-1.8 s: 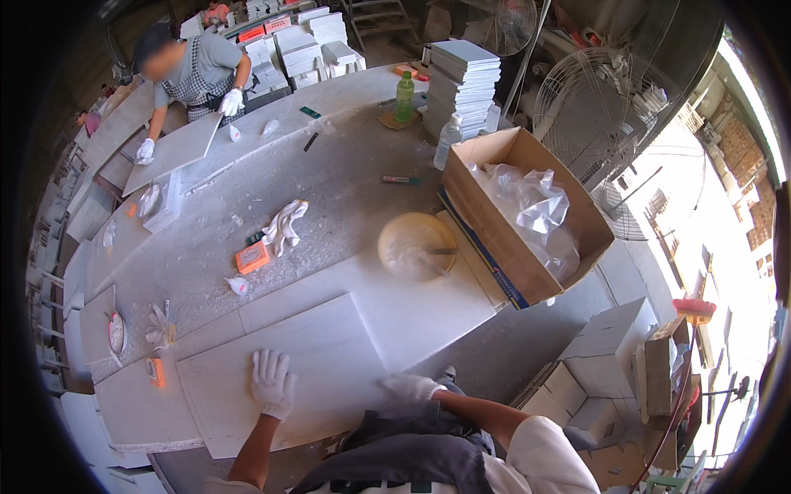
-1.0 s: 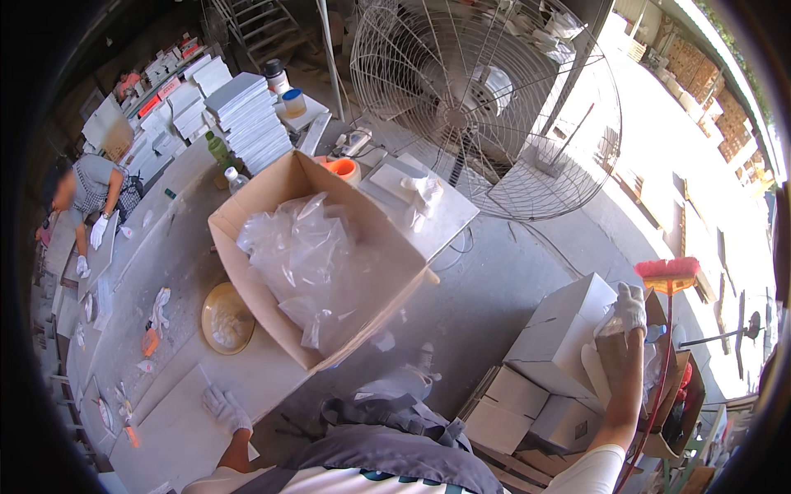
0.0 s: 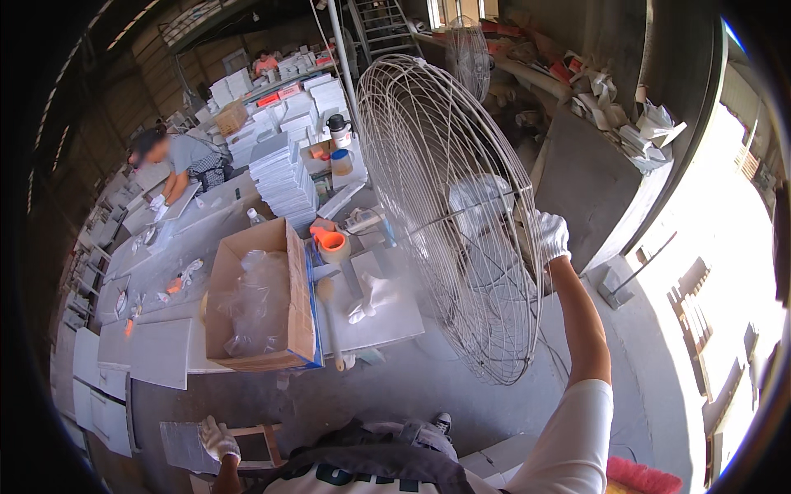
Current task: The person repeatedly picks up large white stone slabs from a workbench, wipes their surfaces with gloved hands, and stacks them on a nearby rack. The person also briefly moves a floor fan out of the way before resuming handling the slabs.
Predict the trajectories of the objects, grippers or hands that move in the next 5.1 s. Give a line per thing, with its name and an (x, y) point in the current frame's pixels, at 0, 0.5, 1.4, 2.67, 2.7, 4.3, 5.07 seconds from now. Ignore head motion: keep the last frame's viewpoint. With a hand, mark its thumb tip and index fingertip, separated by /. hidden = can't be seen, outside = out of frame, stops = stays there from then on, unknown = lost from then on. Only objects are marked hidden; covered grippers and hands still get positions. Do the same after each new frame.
large white marble slab: (158, 352) (158, 352) (158, 352) (143, 345) (143, 346) (139, 337) (132, 346)
large wire-cage floor fan: (455, 220) (447, 221) (474, 183) (474, 183) (474, 183) (474, 183) hidden
left hand: (221, 426)/(211, 421) (227, 454)/(214, 447) (256, 443)/(250, 436) (189, 370)/(195, 372) (190, 369)/(197, 373) (137, 380)/(148, 392) (138, 383)/(136, 381)
right hand: (531, 226)/(530, 221) (516, 224)/(519, 221) (577, 380)/(573, 380) (202, 362)/(208, 366) (200, 360)/(205, 363) (196, 347)/(204, 339) (166, 345)/(165, 331)

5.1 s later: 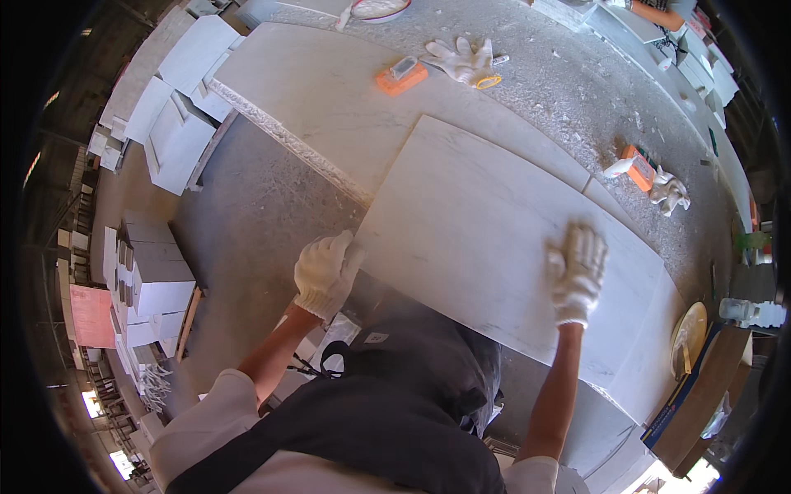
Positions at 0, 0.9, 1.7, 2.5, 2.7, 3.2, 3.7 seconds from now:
large white marble slab: (507, 241) (513, 227) (521, 251) (537, 263) (540, 264) (521, 257) (525, 255)
left hand: (368, 256)/(354, 237) (535, 290)/(557, 260) (363, 225)/(345, 197) (353, 228)/(345, 207) (353, 226)/(344, 205) (349, 228)/(341, 209) (355, 228)/(348, 207)
right hand: (547, 254)/(571, 230) (592, 340)/(619, 329) (479, 272)/(507, 239) (584, 393)/(609, 389) (481, 297)/(511, 264) (638, 269)/(660, 267) (485, 229)/(503, 193)

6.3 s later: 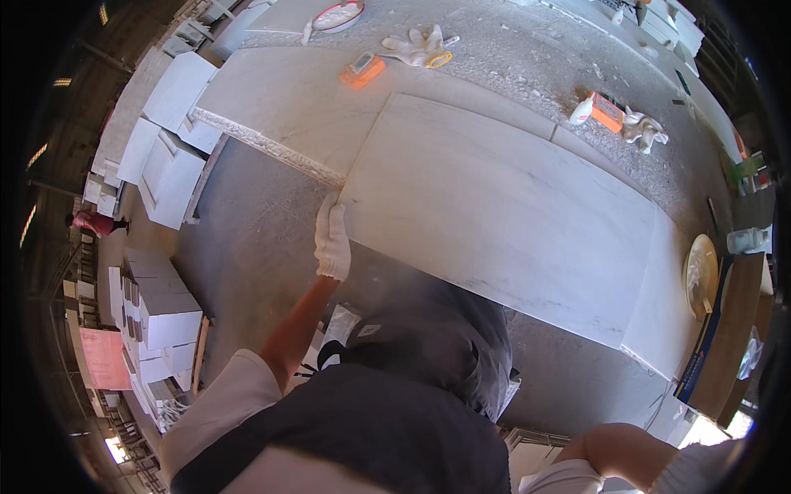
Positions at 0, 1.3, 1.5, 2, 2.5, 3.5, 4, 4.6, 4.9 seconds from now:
wooden stool with gray wrapped seat: (340, 326) (340, 326) (337, 335) (332, 329) (349, 320) (389, 301) stops
small white glue bottle: (582, 111) (582, 111) (582, 111) (582, 111) (582, 111) (582, 111) (558, 114) (531, 150) (534, 149)
left hand: (338, 209)/(331, 194) (351, 321)/(352, 302) (346, 337)/(350, 323) (339, 337)/(332, 329) (358, 313)/(348, 300) (573, 127)/(558, 96) (566, 122)/(559, 114) (539, 161)/(527, 141) (540, 161)/(527, 139)

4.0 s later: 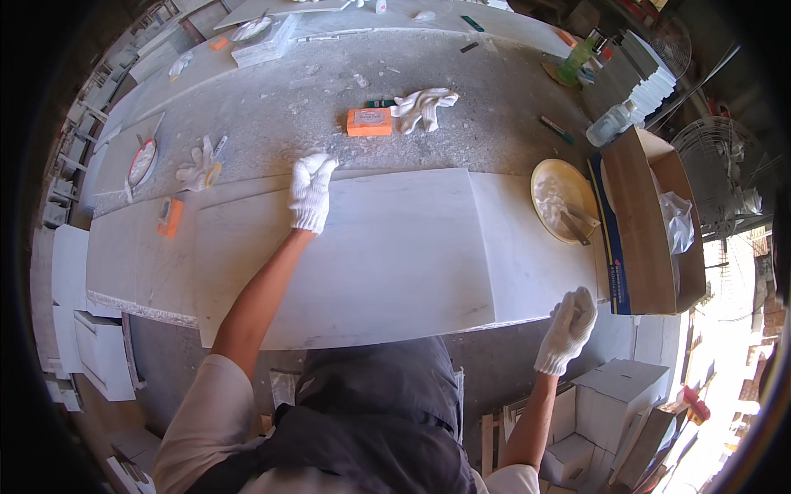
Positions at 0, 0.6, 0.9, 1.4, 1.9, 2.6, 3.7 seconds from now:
small white glue bottle: (315, 164) (299, 220) (300, 218) (300, 218) (302, 217) (307, 217) (318, 234)
thin metal scraper blade: (573, 227) (574, 223) (560, 220) (555, 215) (553, 217) (487, 248) (457, 282)
left hand: (332, 163)/(324, 158) (319, 219)/(302, 206) (320, 219)/(301, 206) (319, 219)/(303, 206) (319, 218)/(303, 207) (330, 220)/(313, 207) (338, 237)/(327, 229)
right hand: (565, 302)/(575, 294) (583, 234)/(586, 235) (567, 236)/(567, 225) (566, 229)/(565, 216) (566, 226)/(562, 222) (504, 259)/(500, 252) (450, 308)/(444, 299)

